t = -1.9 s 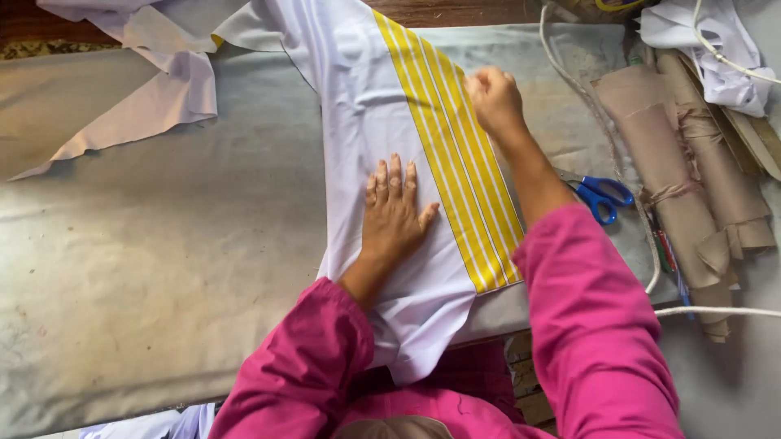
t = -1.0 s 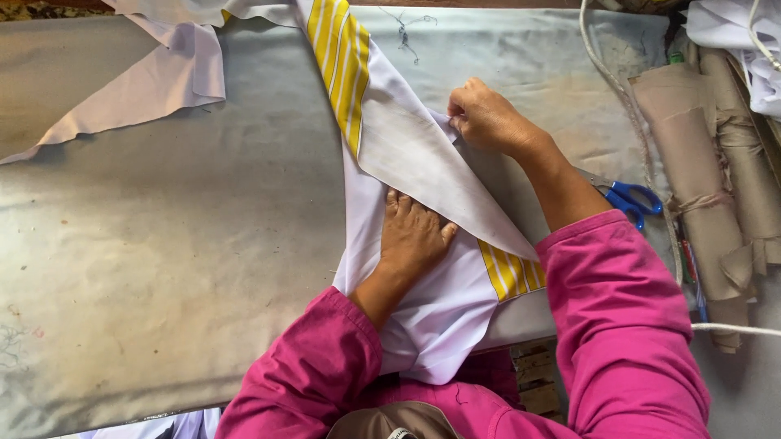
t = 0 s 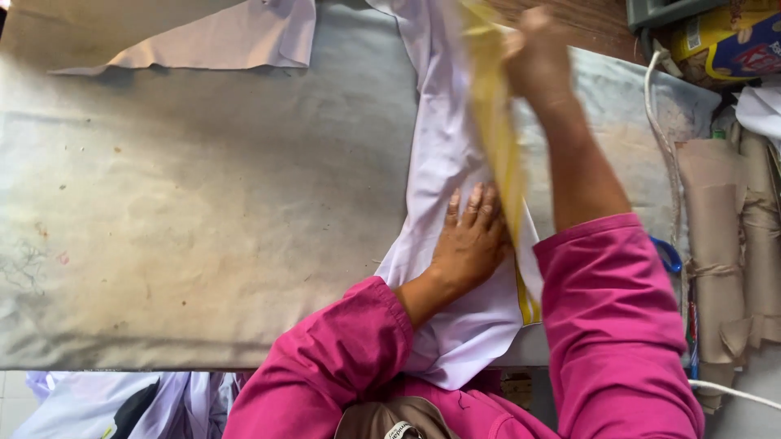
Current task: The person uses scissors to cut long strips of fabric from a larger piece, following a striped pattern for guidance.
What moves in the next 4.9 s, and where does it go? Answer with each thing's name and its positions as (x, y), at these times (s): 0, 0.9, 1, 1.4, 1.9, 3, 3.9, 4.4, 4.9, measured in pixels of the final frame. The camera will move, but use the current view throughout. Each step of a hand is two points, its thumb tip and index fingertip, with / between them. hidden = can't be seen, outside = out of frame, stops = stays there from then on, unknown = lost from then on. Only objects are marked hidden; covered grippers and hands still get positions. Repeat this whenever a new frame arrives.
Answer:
white fabric with yellow striped band: (458, 165) (464, 174) (462, 173) (427, 163) (420, 155) (423, 139) (439, 137) (411, 102) (410, 126)
left hand: (507, 247)/(505, 203) (514, 247)/(515, 207) (515, 246)/(515, 208) (511, 244)/(509, 214) (519, 248)/(517, 204) (510, 242)/(510, 204) (337, 90)/(346, 92) (317, 27)/(320, 25) (457, 226)/(445, 190)
right hand: (523, 37)/(524, 37) (442, 126)/(435, 122) (457, 124)/(448, 121) (415, 76)/(393, 49) (453, 78)/(453, 94) outside (523, 76)/(537, 74) (493, 25)/(517, 28) (486, 161)/(501, 136)

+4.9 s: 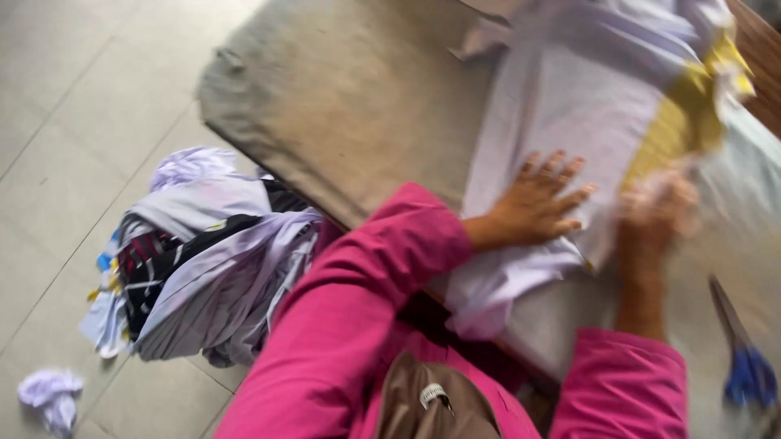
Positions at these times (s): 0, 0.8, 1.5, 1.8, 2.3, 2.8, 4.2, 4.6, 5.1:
white fabric with yellow striped band: (592, 122) (595, 199) (607, 228) (596, 217) (607, 229) (596, 218) (594, 255) (583, 255) (583, 255)
small dark loose thread: (544, 202) (544, 202) (544, 202) (544, 202) (544, 202) (544, 202) (544, 202) (531, 239) hidden
left hand: (579, 227)/(590, 189) (495, 311)/(502, 307) (491, 389)/(485, 373) (516, 324)/(519, 294) (483, 280)/(479, 272) (496, 270)/(493, 249) outside outside outside
right hand: (639, 190)/(672, 174) (631, 293)/(635, 292) (611, 345)/(617, 347) (618, 325)/(626, 334) (636, 352)/(637, 344) (645, 325)/(650, 316) (561, 327)/(603, 311) (529, 278)/(532, 266) (478, 402)/(472, 404)

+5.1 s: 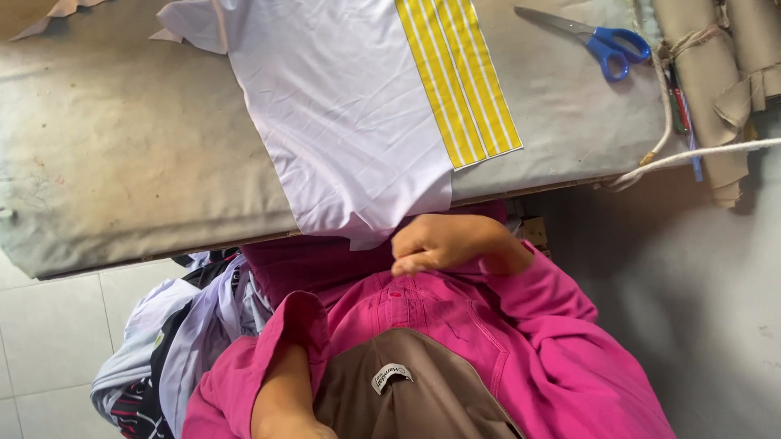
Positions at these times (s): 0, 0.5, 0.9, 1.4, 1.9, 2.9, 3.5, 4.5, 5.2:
white fabric with yellow striped band: (360, 85) (360, 85) (374, 100) (369, 92) (367, 103) (367, 106) (363, 111) (358, 112) (354, 107)
blue-handled scissors: (594, 38) (594, 38) (594, 38) (599, 50) (567, 119) (479, 235) (468, 228) (431, 194) (410, 168)
left hand: (395, 359)/(387, 344) (423, 214)/(403, 229) (441, 192)/(450, 155) (405, 167)/(391, 128) (402, 158)/(390, 119) (389, 163)/(376, 127) (387, 162)/(375, 127) stops
right hand: (397, 268)/(401, 274) (435, 234)/(446, 227) (469, 247)/(479, 265) (594, 72)/(615, 53) (576, 138)/(569, 140) (476, 264)/(481, 275) (472, 263)/(479, 275) (460, 228)/(462, 243) (449, 206)/(452, 228)

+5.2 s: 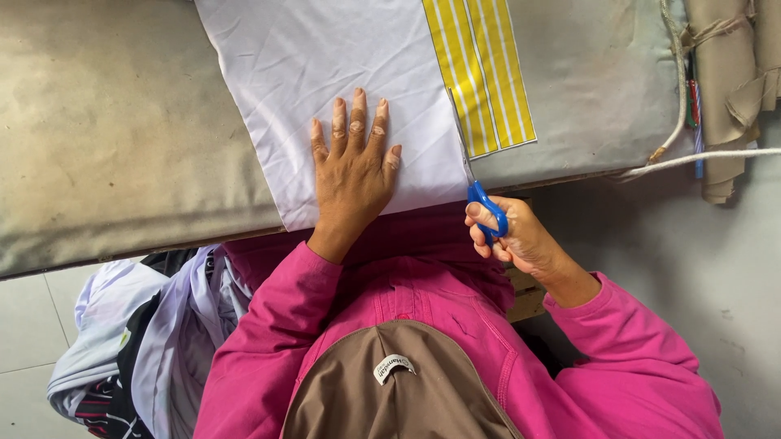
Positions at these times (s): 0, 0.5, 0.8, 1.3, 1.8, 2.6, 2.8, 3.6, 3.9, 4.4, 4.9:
white fabric with yellow striped band: (366, 79) (363, 77) (362, 75) (365, 76) (365, 72) (362, 64) (363, 55) (361, 46) (358, 36) (368, 29) (359, 10)
blue-handled scissors: (473, 185) (472, 171) (473, 172) (468, 159) (466, 143) (462, 133) (463, 121) (459, 103) (456, 93) (454, 92) (448, 66)
left hand: (397, 145)/(384, 102) (397, 145)/(384, 100) (397, 145)/(384, 100) (396, 144)/(383, 100) (396, 145)/(383, 102) (396, 144)/(381, 101) (396, 145)/(382, 100) (396, 145)/(383, 101) (397, 151)/(386, 104) (378, 7)/outside outside
right hand: (469, 201)/(468, 223) (468, 187)/(467, 209) (466, 191)/(469, 211) (461, 176)/(465, 196) (464, 157)/(462, 184) (454, 149)/(457, 172) (459, 129)/(456, 160) (453, 115)/(453, 145) (449, 104)/(451, 135) (443, 112)/(454, 133) (440, 79)/(443, 110)

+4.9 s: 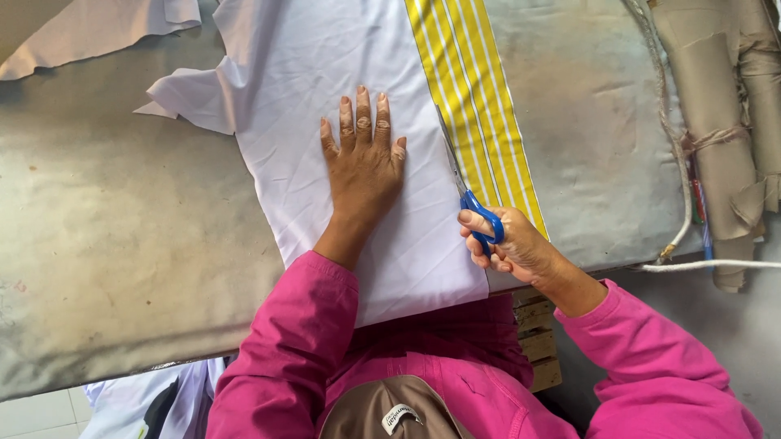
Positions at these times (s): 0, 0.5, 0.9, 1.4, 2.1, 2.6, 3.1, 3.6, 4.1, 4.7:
blue-handled scissors: (467, 196) (462, 183) (461, 179) (457, 175) (449, 152) (443, 141) (437, 117) (431, 99) (431, 98) (555, 185)
left hand: (401, 139)/(383, 98) (400, 138)/(383, 96) (400, 138)/(383, 96) (400, 138)/(383, 96) (399, 138)/(381, 96) (398, 138)/(381, 96) (398, 137)/(381, 96) (399, 137)/(382, 95) (399, 138)/(381, 94) (364, 183)/(338, 143)
right hand: (461, 211)/(463, 232) (457, 196)/(458, 221) (455, 191)/(458, 216) (447, 190)/(453, 213) (441, 166)/(444, 190) (432, 154)/(439, 178) (426, 129)/(430, 159) (422, 109)/(426, 143) (419, 110)/(426, 140) (531, 222)/(565, 206)

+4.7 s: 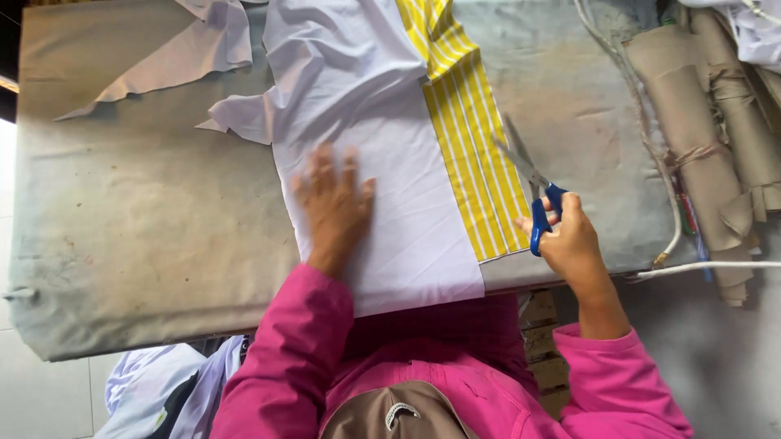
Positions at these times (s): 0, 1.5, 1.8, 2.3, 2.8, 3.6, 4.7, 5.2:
white fabric with yellow striped band: (390, 146) (387, 181) (382, 189) (373, 201) (377, 197) (379, 196) (366, 190) (363, 185)
blue-handled scissors: (538, 189) (558, 325) (465, 286) (539, 348) (595, 261) (500, 284) (466, 257) (463, 254)
left hand: (371, 182)/(350, 149) (309, 211)/(295, 214) (283, 229)/(265, 220) (279, 232)/(261, 209) (437, 173)/(440, 146) (410, 228)/(388, 193) (403, 228)/(378, 192) (403, 226)/(379, 191)
right hand: (517, 221)/(549, 208) (532, 311)/(549, 312) (467, 295)/(483, 293) (532, 371)/(530, 361) (586, 278)/(599, 285) (506, 307)/(506, 318) (467, 273)/(473, 289) (460, 273)/(471, 287)

